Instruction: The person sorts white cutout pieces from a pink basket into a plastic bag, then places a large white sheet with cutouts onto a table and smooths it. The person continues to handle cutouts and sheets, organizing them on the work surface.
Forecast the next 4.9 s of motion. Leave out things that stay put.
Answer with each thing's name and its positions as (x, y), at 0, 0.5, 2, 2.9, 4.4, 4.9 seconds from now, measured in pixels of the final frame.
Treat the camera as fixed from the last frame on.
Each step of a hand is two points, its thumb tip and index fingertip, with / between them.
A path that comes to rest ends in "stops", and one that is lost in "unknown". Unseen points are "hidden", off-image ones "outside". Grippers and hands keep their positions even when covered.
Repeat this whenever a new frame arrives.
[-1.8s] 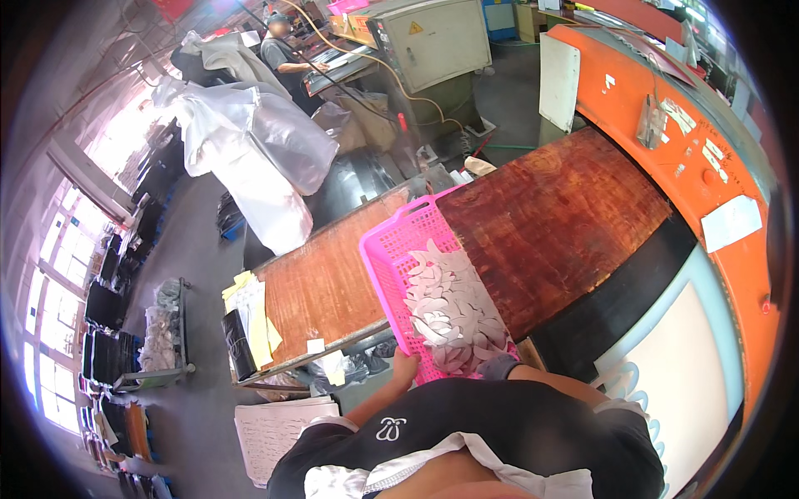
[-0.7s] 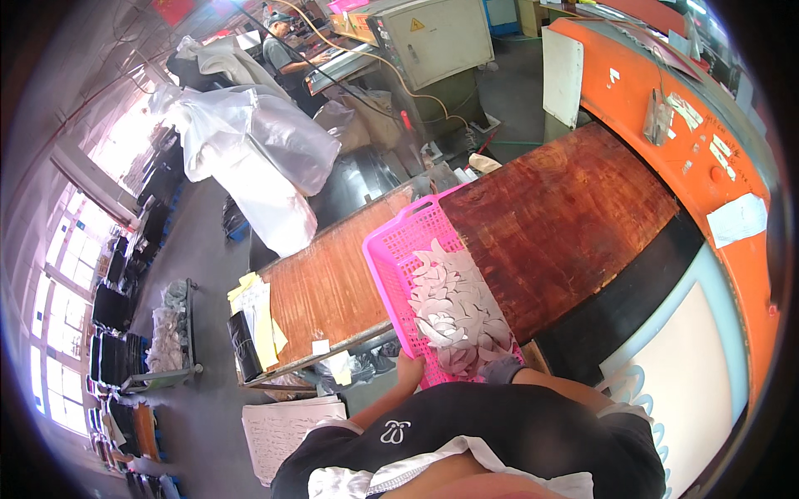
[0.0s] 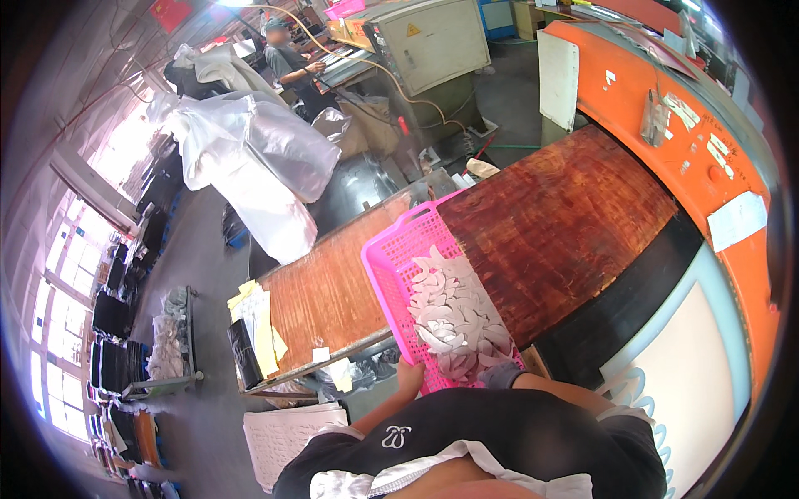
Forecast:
pink plastic basket: (433, 294) (432, 297) (342, 322) (343, 312) (299, 324) (292, 308)
left hand: (422, 364)/(417, 354) (422, 364)/(417, 354) (323, 376)/(318, 364) (327, 346)/(330, 345) (279, 309)/(268, 300) (285, 309)/(272, 301)
right hand: (485, 386)/(486, 383) (482, 388)/(485, 384) (481, 361)/(482, 343) (485, 412)/(489, 405) (414, 369)/(418, 365) (437, 340)/(453, 325)

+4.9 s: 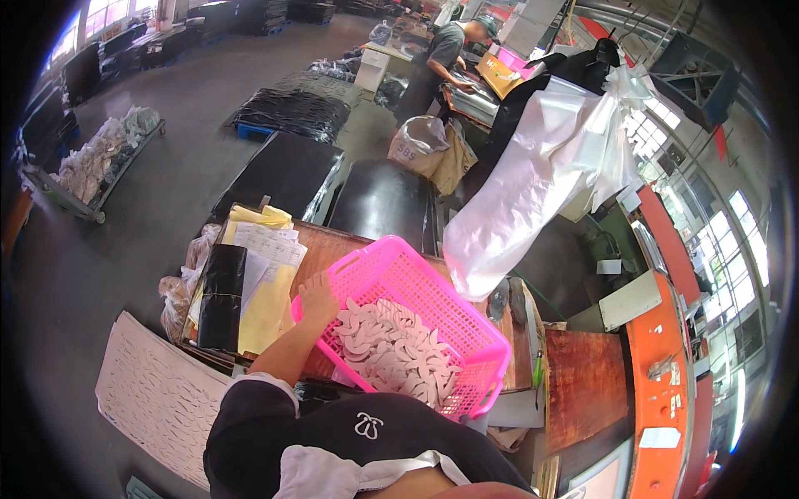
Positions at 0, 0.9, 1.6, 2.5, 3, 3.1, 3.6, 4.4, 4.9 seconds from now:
pink plastic basket: (402, 331) (445, 376) (442, 353) stops
small clear plastic bag: hidden hidden hidden (559, 121) (408, 264) (406, 287) (439, 362) (409, 329) (393, 324)
left hand: (333, 296)/(323, 273) (402, 302)/(405, 290) (510, 174)/(499, 172) (540, 146)/(537, 146) (398, 323)/(399, 321) (404, 357)/(405, 354) (422, 382)/(434, 377) (435, 308)/(437, 305) (432, 328)/(436, 325)
right hand: (462, 417)/(476, 411) (477, 458)/(489, 449) (450, 448)/(461, 445) (447, 450)/(457, 446) (462, 436)/(486, 437) (449, 412)/(476, 409) (453, 382)/(447, 387) (453, 383)/(458, 377) (407, 372)/(405, 378)

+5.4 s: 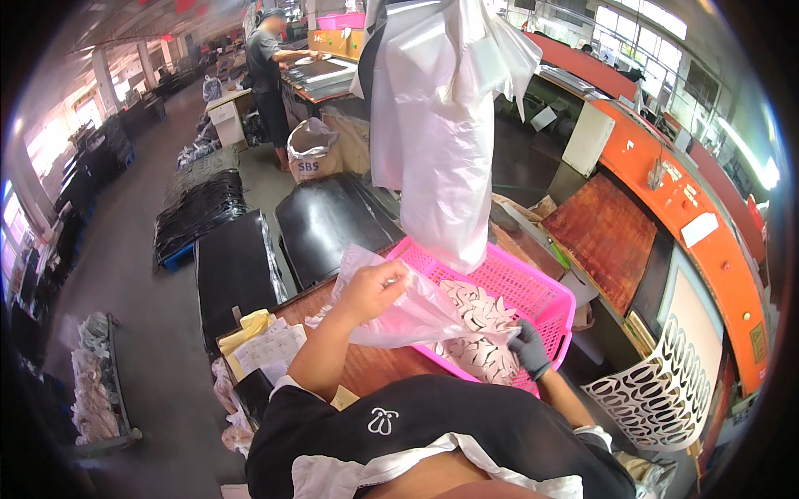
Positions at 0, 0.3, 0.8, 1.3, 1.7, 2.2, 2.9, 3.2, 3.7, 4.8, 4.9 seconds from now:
small clear plastic bag: (406, 309) (468, 322) (534, 302) (504, 314) (518, 285) (495, 334) (479, 312) (599, 373) (610, 400) (486, 334) (488, 322)
left hand: (405, 283)/(406, 278) (447, 323)/(452, 314) (429, 306)/(451, 298) (435, 323)/(459, 317) (416, 278)/(427, 270) (433, 302)/(453, 294) (455, 336)/(448, 328) (466, 333)/(452, 332) (517, 346)/(513, 343) (465, 302)/(470, 304) (445, 294)/(450, 297)
right hand: (507, 340)/(506, 330) (469, 328)/(462, 305) (460, 344)/(453, 334) (467, 339)/(458, 332) (486, 329)/(468, 319) (454, 343)/(439, 330) (464, 332)/(460, 338) (539, 335)/(531, 338) unknown

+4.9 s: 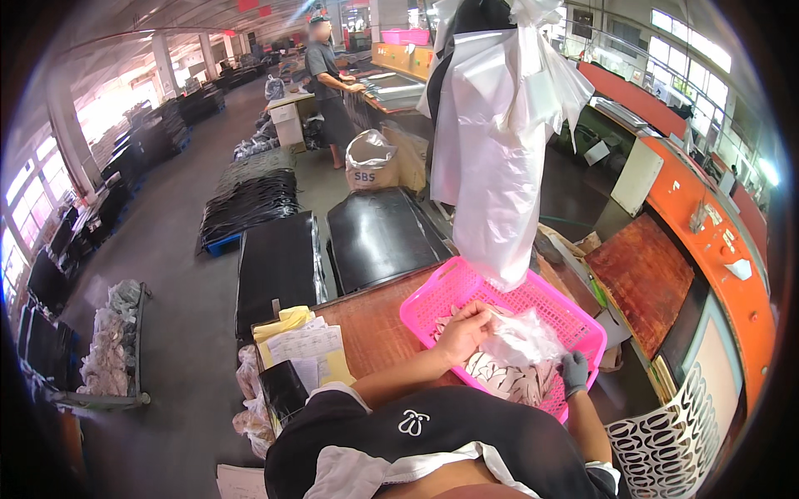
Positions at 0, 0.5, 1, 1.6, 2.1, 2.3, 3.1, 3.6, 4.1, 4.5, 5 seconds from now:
small clear plastic bag: (524, 339) (528, 356) (488, 356) (481, 357) (466, 339) (468, 335) (482, 328) (496, 334) (496, 334) hidden hidden
left hand: (485, 314)/(489, 317) (507, 356)/(510, 321) (455, 349)/(461, 342) (455, 353)/(454, 348) (489, 384)/(493, 374) (491, 392)/(497, 382) (506, 398)/(506, 386) (473, 305)/(470, 293) (596, 409)/(602, 405) outside unknown
right hand: (565, 356)/(564, 357) (571, 342)/(565, 344) (516, 387)/(520, 383) (504, 416)/(514, 408) (515, 429)/(522, 426) (539, 435)/(540, 431) outside outside outside unknown

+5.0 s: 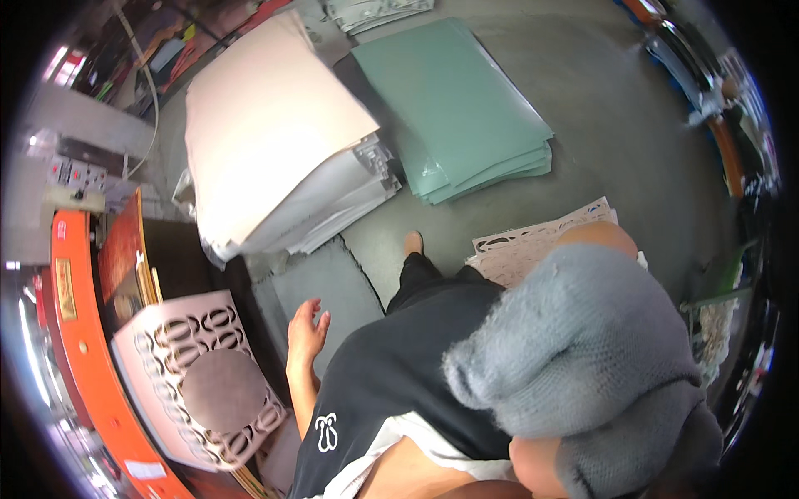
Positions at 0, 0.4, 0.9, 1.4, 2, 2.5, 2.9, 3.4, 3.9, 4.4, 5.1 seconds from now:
left hand: (327, 310)/(317, 296) (365, 132)/(367, 117) (416, 125)/(416, 115) (412, 141)/(409, 142) (589, 35)/(592, 36) outside (445, 19)/(447, 21) outside outside (376, 7)/(377, 10) (301, 24)/(289, 22)
right hand: (527, 415)/(501, 430) (518, 164)/(541, 61) (575, 87)/(579, 59) (657, 93)/(654, 82) (658, 55)/(654, 55) (604, 31)/(605, 36) outside outside outside outside (310, 25)/(314, 26)

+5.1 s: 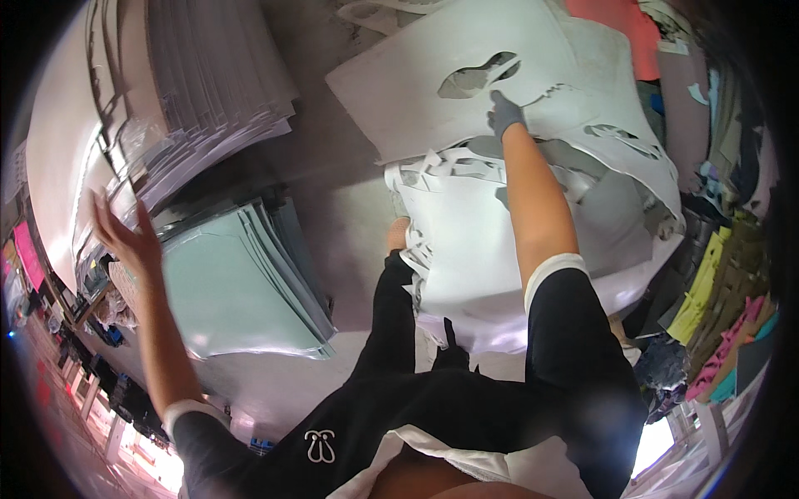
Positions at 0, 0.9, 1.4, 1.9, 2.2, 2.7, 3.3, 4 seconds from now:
large white sheet with cutouts: (474, 77) (465, 85) (490, 158) (512, 454) outside outside (229, 488) (170, 444)
left hand: (145, 203)/(116, 191) (125, 166)/(98, 153) (149, 147)/(121, 126) (407, 369)/(440, 353) outside outside (213, 445)/(215, 431) (189, 456)/(185, 452)
right hand: (488, 92)/(487, 99) (493, 106)/(507, 105) (605, 226)/(612, 214) outside outside outside outside (134, 442)/(132, 436)

